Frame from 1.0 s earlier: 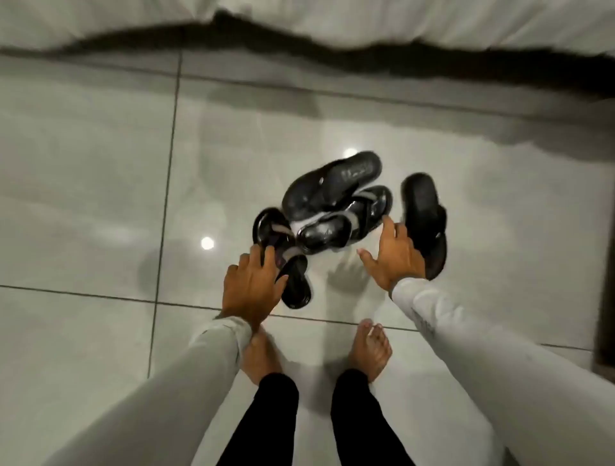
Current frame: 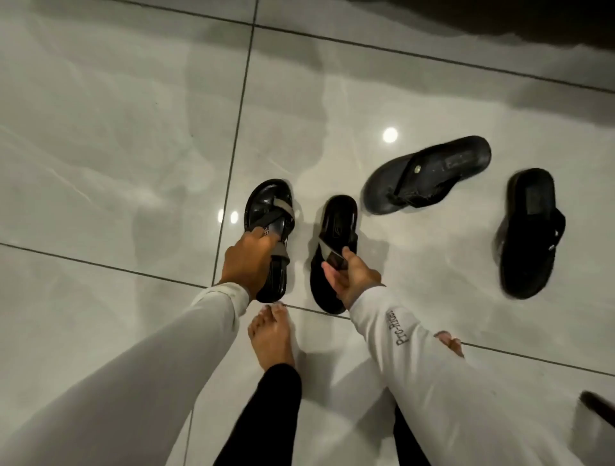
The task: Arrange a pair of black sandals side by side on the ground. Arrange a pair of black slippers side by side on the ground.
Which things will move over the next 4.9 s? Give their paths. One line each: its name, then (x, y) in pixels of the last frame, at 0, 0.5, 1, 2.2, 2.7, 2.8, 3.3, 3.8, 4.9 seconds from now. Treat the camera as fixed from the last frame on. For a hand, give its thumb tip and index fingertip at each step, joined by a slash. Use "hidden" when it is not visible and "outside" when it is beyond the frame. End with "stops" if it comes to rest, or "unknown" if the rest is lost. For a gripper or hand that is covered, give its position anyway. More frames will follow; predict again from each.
black sandal with grey straps: (269, 240) (266, 216) (267, 217) (291, 188) (251, 205) (254, 206) (245, 200) (244, 205) (244, 205)
black sandal with grey straps: (334, 254) (341, 233) (320, 214) (294, 253) (303, 214) (298, 209) (289, 208) stops
black flip-flop slipper: (427, 175) (427, 175) (427, 175) (427, 175) (427, 175) (427, 175) (427, 175) (426, 172) (514, 192)
black flip-flop slipper: (531, 233) (531, 233) (531, 233) (531, 233) (531, 233) (531, 233) (531, 233) (533, 231) (585, 202)
left hand: (268, 252)/(274, 237) (267, 235)/(267, 203) (251, 232)/(255, 201) (282, 197)/(294, 177) (249, 202)/(241, 210) (249, 204)/(242, 210) (265, 209)/(254, 192) (429, 203)/(456, 184) (566, 218)/(562, 205)
right hand: (338, 247)/(333, 261) (349, 239)/(359, 245) (327, 240)/(325, 223) (293, 270)/(297, 258) (311, 226)/(298, 214) (303, 218)/(290, 208) (343, 242)/(332, 207) (545, 262)/(539, 228) (597, 235)/(589, 215)

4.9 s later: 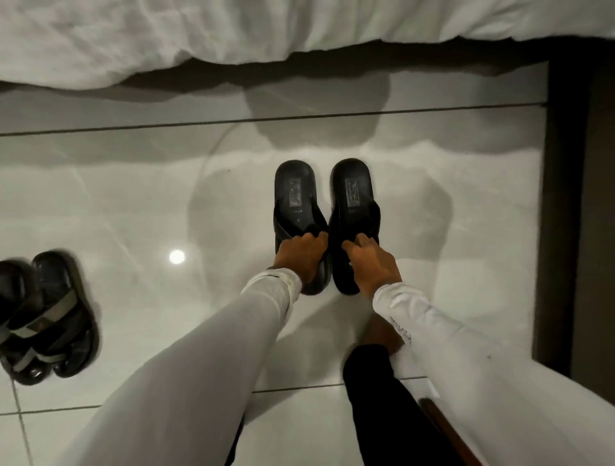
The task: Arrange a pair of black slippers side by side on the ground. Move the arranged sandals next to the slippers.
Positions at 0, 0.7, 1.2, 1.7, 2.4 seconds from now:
black sandal with grey straps: (13, 322) (13, 322) (13, 322) (18, 321) (52, 247)
black sandal with grey straps: (62, 313) (62, 313) (62, 313) (61, 312) (95, 244)
black flip-flop slipper: (301, 226) (343, 193) (346, 202) stops
black flip-flop slipper: (354, 226) (403, 179) (371, 204) stops
left hand: (320, 256)/(319, 241) (361, 217)/(358, 205) (147, 311)/(128, 255) outside outside/(10, 250)
right hand: (351, 266)/(346, 245) (404, 225)/(394, 200) (182, 292)/(182, 227) (30, 351)/(39, 314) (67, 253)/(76, 246)

